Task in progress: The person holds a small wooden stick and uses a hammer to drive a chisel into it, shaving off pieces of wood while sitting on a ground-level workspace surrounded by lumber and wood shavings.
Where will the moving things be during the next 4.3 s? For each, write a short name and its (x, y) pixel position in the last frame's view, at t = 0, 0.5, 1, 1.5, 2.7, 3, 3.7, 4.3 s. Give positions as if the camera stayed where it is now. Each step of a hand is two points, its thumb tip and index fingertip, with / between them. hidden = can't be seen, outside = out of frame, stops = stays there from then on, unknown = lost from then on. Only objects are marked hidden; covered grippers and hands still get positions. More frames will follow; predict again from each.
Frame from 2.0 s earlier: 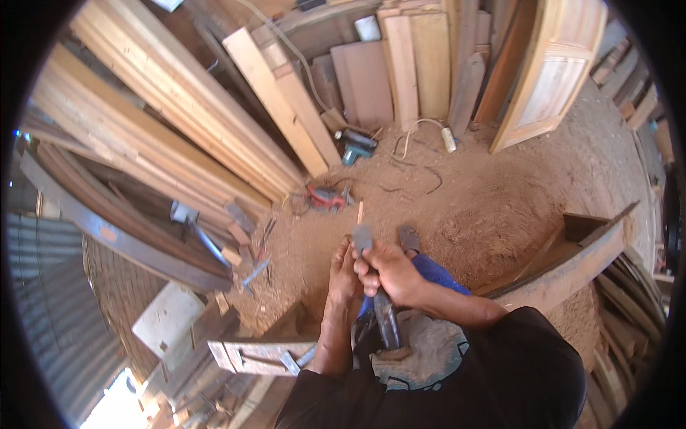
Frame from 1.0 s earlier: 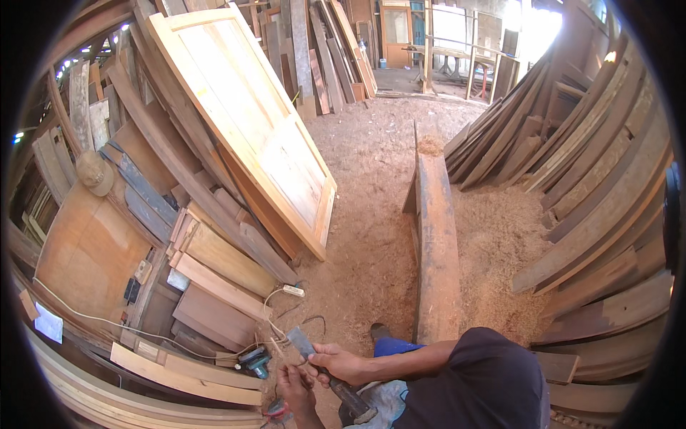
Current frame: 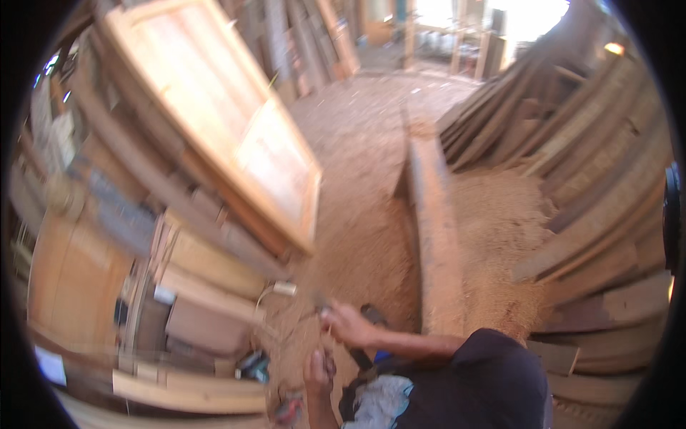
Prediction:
wide chisel with dark handle: (345, 338) (314, 346) (328, 352) (355, 386) (383, 375) (371, 345) (368, 365) (374, 371)
small thin wooden stick: (324, 352) (263, 318) (276, 337) (297, 371) (324, 368) (367, 378) (334, 372) (335, 381)
left hand: (317, 351)/(329, 354) (271, 335)/(281, 331) (285, 352)/(299, 351) (305, 388)/(311, 378) (335, 382)/(342, 372) (377, 386)/(387, 382) (343, 380)/(351, 374) (348, 387)/(357, 384)
right hand: (322, 313)/(324, 317) (287, 332)/(282, 339) (299, 349)/(302, 355) (325, 386)/(329, 391) (354, 376)/(360, 382) (350, 340)/(353, 346) (338, 356)/(336, 365) (346, 368)/(350, 374)

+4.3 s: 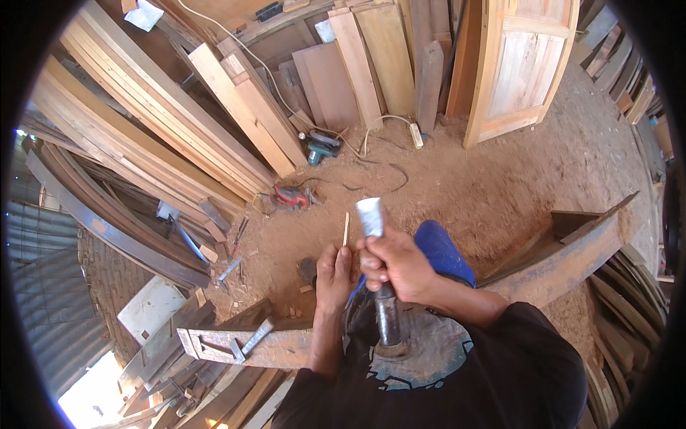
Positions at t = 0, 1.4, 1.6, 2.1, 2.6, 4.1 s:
wide chisel with dark handle: (382, 279) (369, 297) (373, 291) (398, 254) (380, 268) (373, 296)
small thin wooden stick: (346, 233) (344, 214) (347, 225) (357, 261) (350, 223) (351, 212)
left hand: (345, 252)/(353, 260) (330, 240)/(345, 245) (333, 249)/(347, 257) (343, 274)/(364, 287) (341, 240)/(360, 249) (339, 241)/(350, 248)
right hand: (371, 241)/(366, 249) (349, 263)/(344, 272) (354, 261)/(350, 271) (378, 228)/(375, 234) (375, 224)/(367, 226) (355, 264)/(351, 273)

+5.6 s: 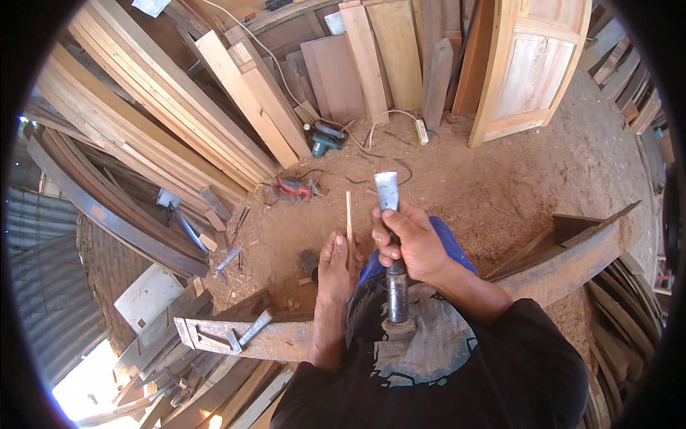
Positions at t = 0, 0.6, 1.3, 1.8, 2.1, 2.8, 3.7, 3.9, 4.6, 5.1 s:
wide chisel with dark handle: (393, 255) (372, 283) (375, 294) (405, 240) (407, 236) (407, 277) (397, 235) (399, 227) (382, 287) (374, 296)
small thin wooden stick: (349, 222) (340, 186) (349, 196) (360, 237) (374, 239) (367, 256) (368, 238) (371, 242) (360, 220) (352, 204)
left hand: (339, 234)/(357, 239) (331, 209)/(346, 213) (331, 229)/(341, 230) (346, 259)/(355, 258) (367, 253)/(371, 250) (361, 266)/(366, 267) (361, 250)/(374, 249) (363, 253)/(378, 252) (349, 254)/(360, 265) (336, 236)/(351, 236)
right hand: (387, 211)/(381, 216) (358, 238)/(354, 248) (357, 256)/(354, 270) (387, 209)/(387, 211) (386, 209)/(387, 213) (399, 237)/(390, 246) (371, 214)/(374, 217) (373, 208)/(375, 213) (367, 251)/(361, 259) (351, 262)/(350, 272)

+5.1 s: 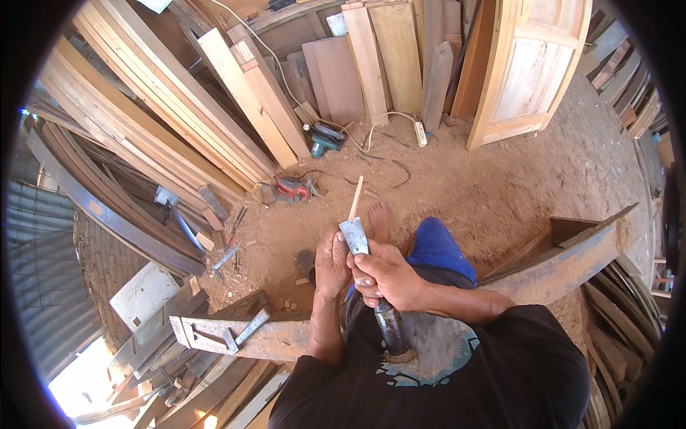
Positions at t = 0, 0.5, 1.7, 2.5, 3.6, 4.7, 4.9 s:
wide chisel with dark handle: (376, 292) (414, 270) (411, 237) (377, 280) (395, 225) (420, 232) (417, 235)
small thin wooden stick: (355, 201) (365, 252) (347, 241) (357, 216) (366, 217) hidden hidden
left hand: (338, 231)/(352, 233) (356, 270)/(364, 273) (332, 260)/(346, 264) (351, 243)/(354, 244) (364, 239)/(373, 238) (356, 207)/(353, 208) (363, 250)/(361, 252)
right hand: (354, 257)/(353, 267) (413, 229)/(404, 236) (402, 205)/(396, 208) (365, 234)/(356, 240) (386, 190)/(378, 194) (409, 204)/(405, 209) (407, 209)/(405, 215)

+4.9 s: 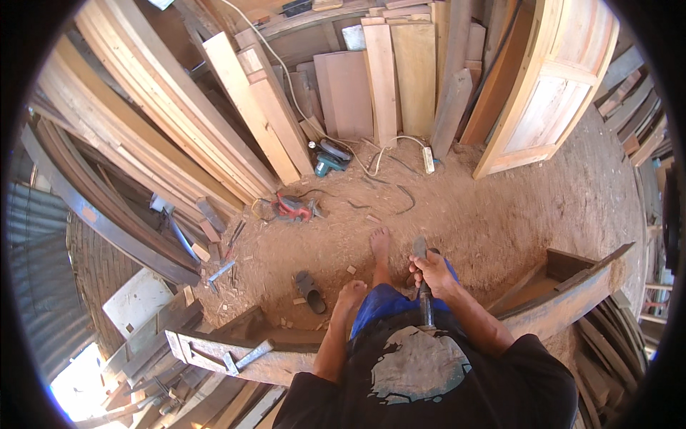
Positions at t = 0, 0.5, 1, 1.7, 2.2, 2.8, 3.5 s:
wide chisel with dark handle: (423, 284) (414, 292) (377, 305) (290, 367) (283, 323) (304, 285) (221, 332)
left hand: (365, 285)/(362, 286) (357, 298)/(351, 293) (336, 367)/(320, 371) (313, 369)/(318, 373) (321, 378)/(325, 382) (273, 375)/(266, 385) (276, 367)/(265, 377)
right hand: (415, 257)/(413, 263) (403, 282)/(399, 282) (364, 302)/(364, 303) (279, 369)/(281, 362) (271, 321)/(276, 321) (297, 292)/(301, 290) (217, 339)/(218, 335)

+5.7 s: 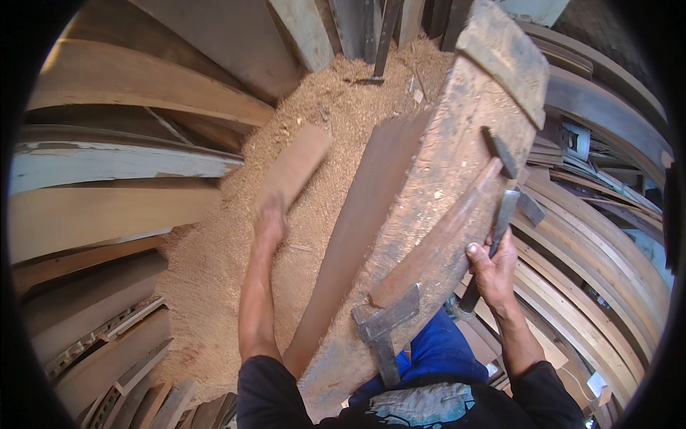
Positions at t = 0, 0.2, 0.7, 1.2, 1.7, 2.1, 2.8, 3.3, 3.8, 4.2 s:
wide chisel with dark handle: (489, 252) (485, 254) (482, 263) (483, 265) (415, 261) (386, 243) (373, 250) (426, 270) (458, 371) (446, 401)
short narrow wooden block: hidden hidden hidden (383, 241) (383, 241) (383, 241) (367, 247) (427, 259) (465, 382) (446, 428)
left hand: (285, 214)/(285, 196) (300, 230)/(295, 214) (378, 177)/(348, 160) (375, 174)/(342, 162) (399, 179)/(363, 164) (399, 195)/(343, 168) (428, 207)/(379, 170) (420, 186)/(392, 155) unknown
right hand: (474, 241)/(488, 228) (469, 242)/(481, 225) (484, 244)/(480, 251) (485, 242)/(479, 251) (410, 245)/(407, 248) (383, 239)/(386, 238) (369, 245)/(369, 241) (418, 259)/(418, 248) (455, 362)/(456, 349) (432, 409)/(434, 397)

